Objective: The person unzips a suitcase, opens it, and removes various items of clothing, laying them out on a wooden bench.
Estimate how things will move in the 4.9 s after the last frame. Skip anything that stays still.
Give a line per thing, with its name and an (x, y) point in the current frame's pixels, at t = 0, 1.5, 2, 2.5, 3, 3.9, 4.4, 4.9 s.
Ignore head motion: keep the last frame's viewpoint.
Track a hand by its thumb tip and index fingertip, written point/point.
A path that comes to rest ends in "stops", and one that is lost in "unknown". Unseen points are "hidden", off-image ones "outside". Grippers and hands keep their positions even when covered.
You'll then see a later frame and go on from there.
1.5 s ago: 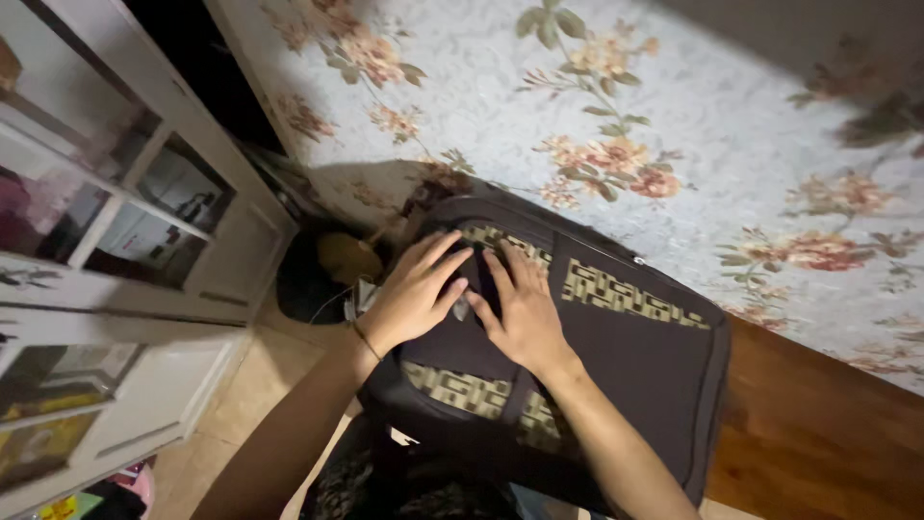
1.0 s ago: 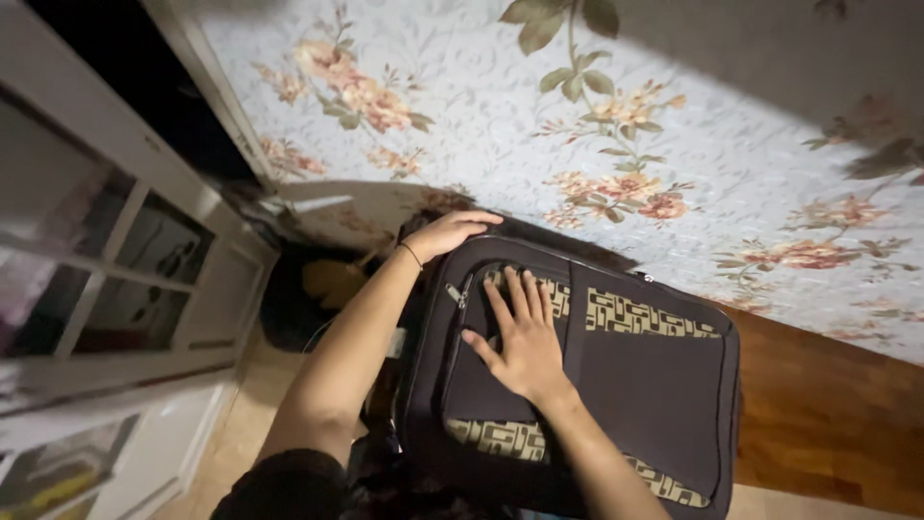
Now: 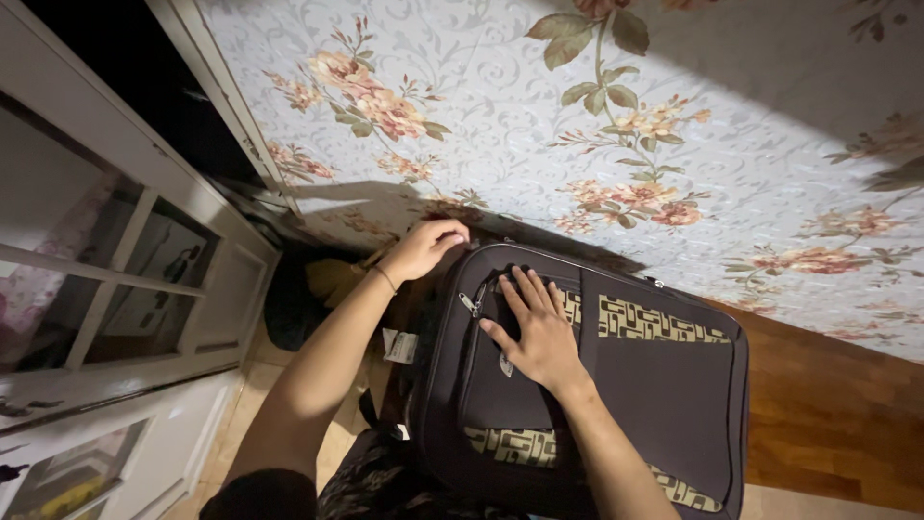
left hand: (461, 238)/(464, 237) (390, 334)/(392, 331) (392, 375)/(396, 370) (383, 417)/(389, 403) (394, 441)/(399, 430) (377, 510)/(386, 490) (408, 443)/(402, 435) (441, 470)/(412, 441)
right hand: (484, 322)/(505, 276) (473, 505)/(498, 418) (475, 519)/(511, 432) (486, 508)/(527, 417) (477, 497)/(523, 413) (400, 473)/(388, 476) (433, 487)/(430, 492) (460, 494)/(462, 489)

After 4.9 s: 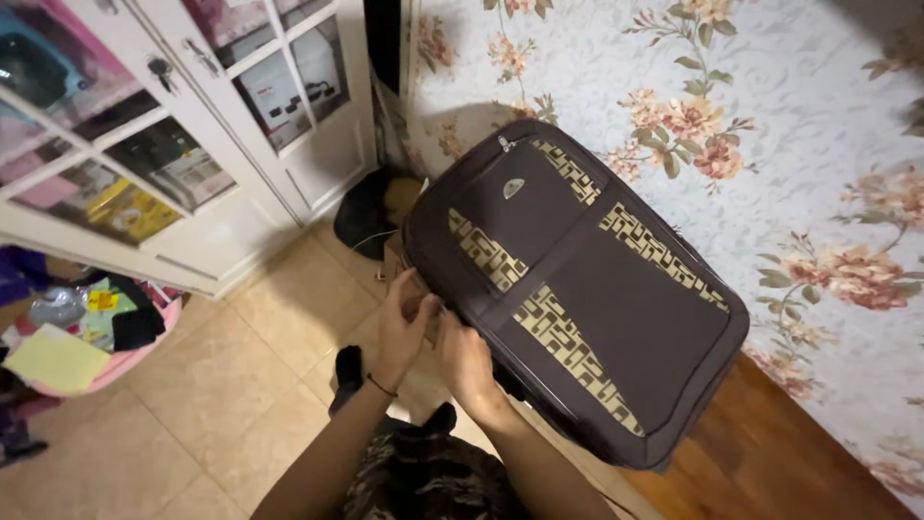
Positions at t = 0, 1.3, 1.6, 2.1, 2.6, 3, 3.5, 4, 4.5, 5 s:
left hand: (430, 302)/(415, 275) (433, 343)/(435, 334) (442, 351)/(442, 337) (472, 378)/(475, 366) (508, 432)/(511, 416) (529, 447)/(530, 435) (548, 460)/(547, 444) (560, 467)/(560, 448) (501, 411)/(503, 422) (521, 421)/(528, 421)
right hand: (439, 316)/(441, 322) (492, 377)/(489, 351) (499, 381)/(494, 360) (575, 395)/(575, 387) (596, 413)/(596, 410) (552, 465)/(545, 475) (550, 452)/(536, 459) (568, 441)/(549, 452) (566, 454)/(564, 457) (582, 458)/(580, 460)

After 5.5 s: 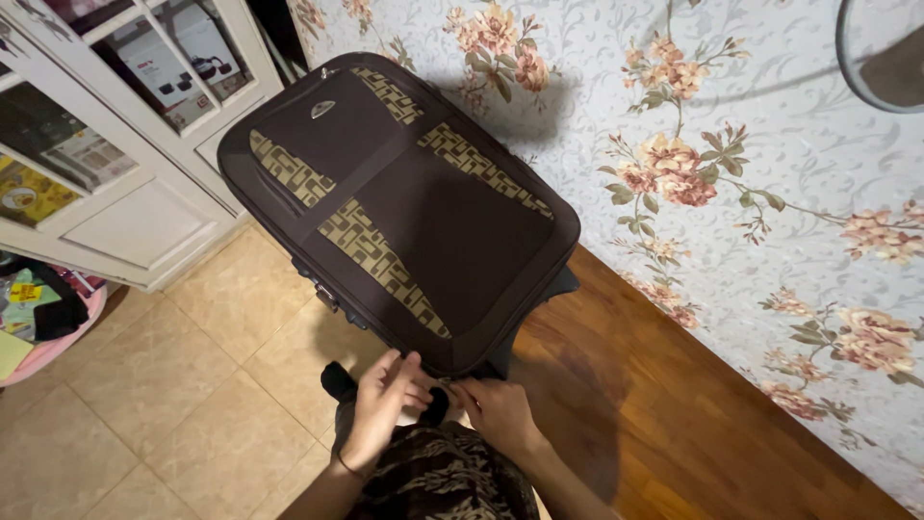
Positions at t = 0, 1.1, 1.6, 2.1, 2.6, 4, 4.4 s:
left hand: (410, 359)/(408, 349) (498, 363)/(494, 319) (478, 354)/(497, 311) (478, 365)/(495, 324) (476, 367)/(495, 327) (332, 316)/(293, 284) (346, 302)/(311, 263)
right hand: (457, 388)/(455, 391) (508, 348)/(509, 343) (518, 346)/(523, 340) (546, 320)/(549, 315) (580, 277)/(581, 272) (558, 318)/(555, 299) (534, 355)/(539, 311)

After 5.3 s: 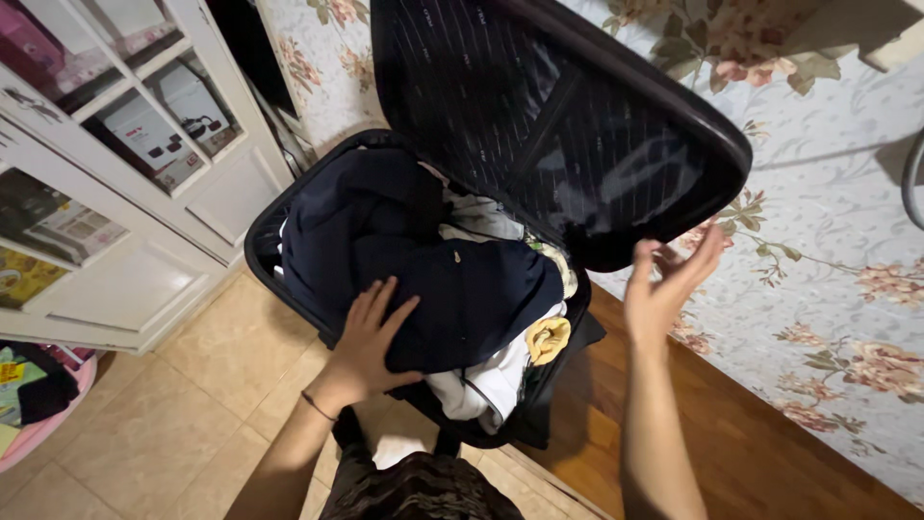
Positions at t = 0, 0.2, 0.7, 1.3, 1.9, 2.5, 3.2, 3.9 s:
dark brown suitcase with patterned lid: (469, 224) (453, 214) stops
navy blue jacket: (404, 267) (401, 269) (401, 274) (527, 266) (569, 292) (587, 302) (530, 340) (564, 365)
left hand: (420, 379)/(416, 296) (365, 370)/(365, 274) (398, 361)/(410, 323) (402, 312)/(363, 249) (478, 341)/(464, 340) (429, 262)/(438, 227) (561, 462)/(575, 431) (427, 336)/(427, 323)
right hand: (645, 244)/(718, 226) (506, 313)/(535, 268) (434, 365)/(468, 286) (600, 301)/(607, 272) (646, 343)/(661, 309) (659, 348)/(682, 310) (581, 393)/(590, 369) (639, 403)/(660, 401)

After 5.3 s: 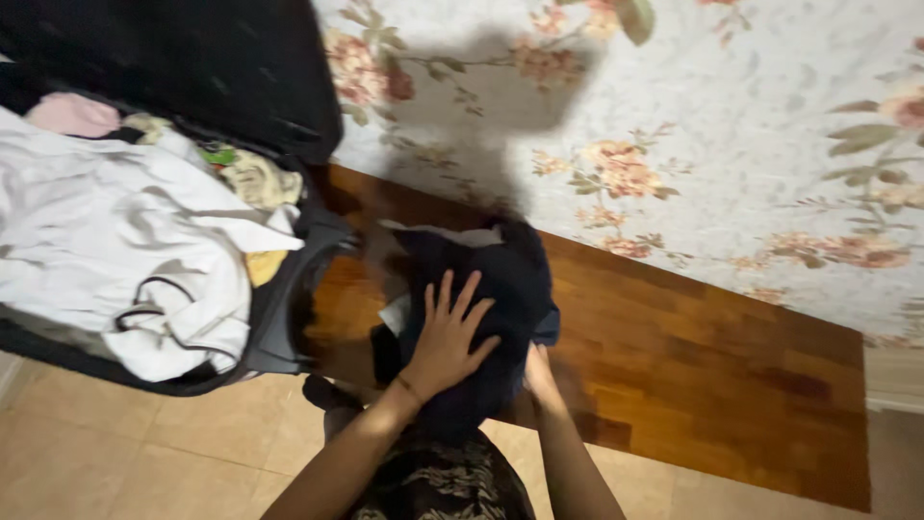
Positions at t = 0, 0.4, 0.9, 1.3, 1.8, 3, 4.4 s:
navy blue jacket: (469, 318) (464, 322) (470, 333) (481, 331) (490, 321) (729, 368) (853, 361)
left hand: (492, 336)/(484, 299) (423, 312)/(418, 291) (401, 315)/(398, 318) (448, 326)/(428, 297) (475, 321)/(444, 275) (697, 352)/(670, 306) (645, 376)/(650, 345)
right hand: (521, 325)/(511, 321) (578, 340)/(588, 329) (464, 346)/(473, 319) (497, 347)/(523, 318) (518, 366)/(561, 335) (724, 402)/(772, 386) (749, 384)/(808, 378)

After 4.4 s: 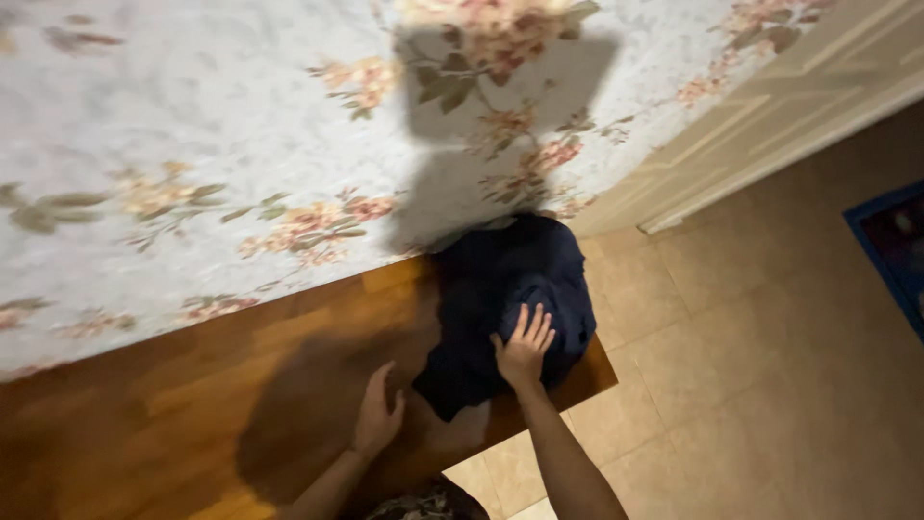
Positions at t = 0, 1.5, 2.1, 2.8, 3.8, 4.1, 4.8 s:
navy blue jacket: (505, 311) (283, 429) (283, 429) hidden hidden hidden hidden
left hand: (400, 391)/(390, 360) (185, 507)/(179, 474) outside outside outside outside outside
right hand: (493, 335)/(527, 305) (196, 511)/(194, 467) (193, 513)/(187, 491) outside outside outside outside

